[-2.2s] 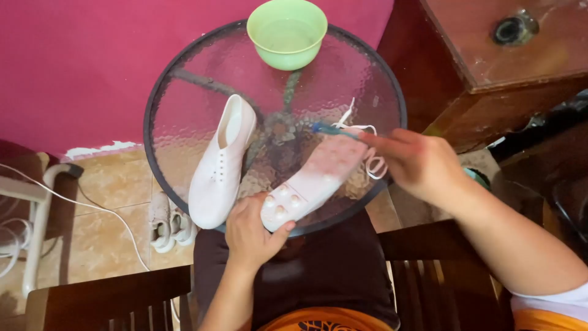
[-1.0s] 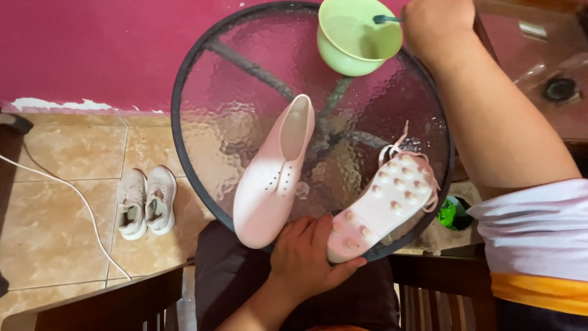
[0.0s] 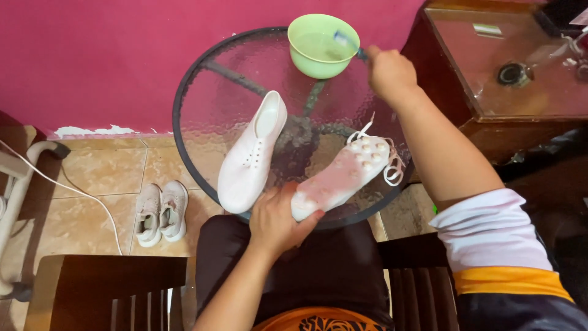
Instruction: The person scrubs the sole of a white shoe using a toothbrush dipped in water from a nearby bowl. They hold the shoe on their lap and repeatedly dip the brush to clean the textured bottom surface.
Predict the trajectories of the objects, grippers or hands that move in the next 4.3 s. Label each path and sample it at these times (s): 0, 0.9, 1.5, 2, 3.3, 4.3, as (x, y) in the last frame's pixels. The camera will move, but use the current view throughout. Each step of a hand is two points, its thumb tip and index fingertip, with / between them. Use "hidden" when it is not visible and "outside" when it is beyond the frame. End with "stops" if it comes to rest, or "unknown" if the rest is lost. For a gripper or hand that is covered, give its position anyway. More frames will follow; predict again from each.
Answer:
blue toothbrush: (355, 48) (382, 182) (389, 174) (392, 174) (392, 170) (393, 156)
white studded shoe with laces: (340, 178) (343, 184) (349, 183) stops
left hand: (319, 213)/(294, 186) (322, 218)/(298, 192) (328, 224)/(301, 193) (334, 229)/(306, 194) (331, 226)/(304, 193) (330, 227)/(305, 192)
right hand: (376, 64)/(366, 55) (404, 189)/(397, 186) (417, 190)/(412, 191) (423, 187)/(409, 185) (422, 187)/(422, 187) (417, 169)/(407, 160)

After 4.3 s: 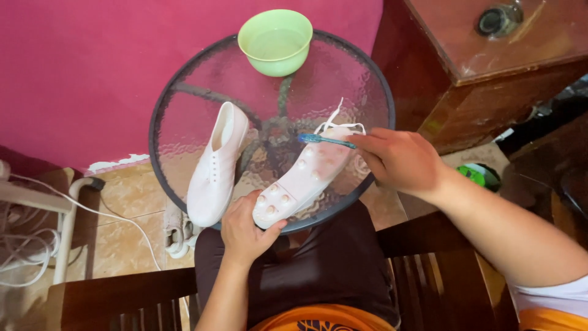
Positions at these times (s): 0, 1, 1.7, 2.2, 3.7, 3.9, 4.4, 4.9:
blue toothbrush: (336, 142) (339, 141) (340, 142) (325, 155) (325, 163) (308, 185) (339, 153) (340, 157)
right hand: (362, 151)/(354, 143) (364, 151)/(357, 152) (366, 145)/(357, 148) (351, 159)/(345, 156) (358, 166)/(343, 160) (338, 183)/(324, 179) (366, 158)/(360, 154) (370, 160)/(365, 159)

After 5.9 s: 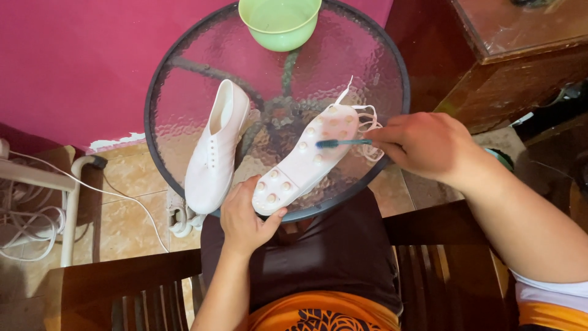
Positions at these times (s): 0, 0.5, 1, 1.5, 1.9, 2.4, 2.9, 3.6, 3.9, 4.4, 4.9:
blue toothbrush: (353, 142) (326, 163) (321, 162) (319, 161) (311, 180) (309, 181) (312, 184) (336, 125) (339, 135) (342, 137) (341, 129)
right hand: (377, 143)/(371, 141) (353, 163)/(338, 158) (347, 166)/(339, 169) (346, 168)/(344, 163) (340, 176)/(325, 173) (342, 177)/(331, 173) (339, 178)/(327, 176) (363, 135)/(359, 127) (362, 140)/(366, 137) (371, 139)/(371, 142) (374, 134)/(367, 132)

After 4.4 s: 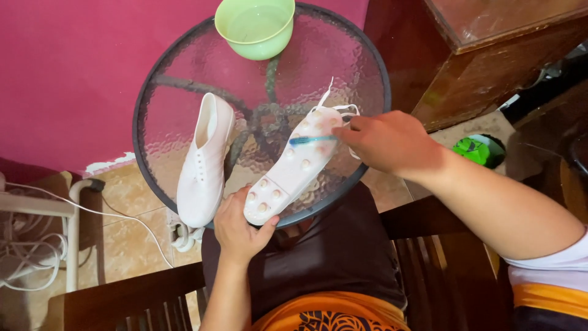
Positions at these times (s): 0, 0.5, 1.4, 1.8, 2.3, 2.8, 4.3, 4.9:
blue toothbrush: (325, 139) (323, 131) (326, 161) (333, 155) (331, 155) (328, 144) (331, 151) (332, 137)
right hand: (354, 138)/(354, 141) (356, 133)/(349, 132) (352, 156)/(348, 164) (355, 150)/(356, 151) (353, 156)/(345, 153) (354, 146)/(349, 140) (347, 145)/(348, 145) (348, 135)/(350, 131)

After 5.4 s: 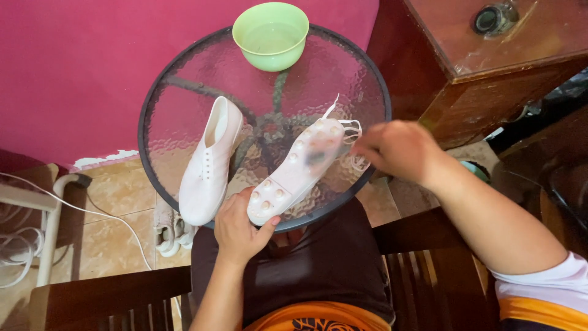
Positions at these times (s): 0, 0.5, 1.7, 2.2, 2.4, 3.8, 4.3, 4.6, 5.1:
blue toothbrush: (334, 152) (333, 150) (341, 158) (332, 156) (349, 150) (348, 127) (352, 141) (355, 137) (347, 145)
right hand: (352, 148)/(355, 152) (351, 150)/(355, 149) (361, 156)/(361, 154) (356, 154)/(355, 151) (367, 146)/(366, 146) (371, 132)/(372, 129) (368, 140)/(373, 142) (376, 135)/(380, 139) (365, 145)/(364, 145)

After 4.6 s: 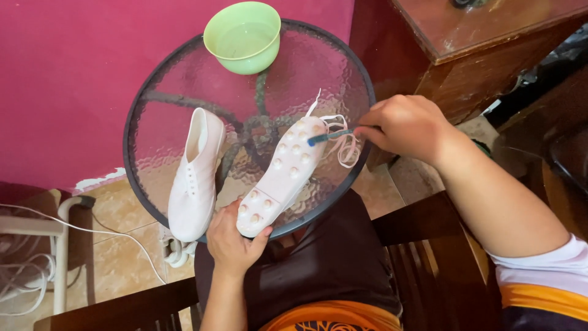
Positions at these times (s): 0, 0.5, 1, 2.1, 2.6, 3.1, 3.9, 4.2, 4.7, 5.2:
blue toothbrush: (338, 134) (330, 143) (335, 133) (324, 137) (318, 147) (336, 136) (337, 141) (323, 148) (335, 141) (335, 136)
right hand: (359, 130)/(363, 133) (348, 142)/(348, 140) (355, 133)/(356, 128) (343, 139)/(347, 139) (332, 134)/(349, 143) (351, 105)/(368, 110) (354, 117)/(364, 119) (336, 124)/(350, 128) (349, 116)/(363, 116) (348, 111)/(365, 114)

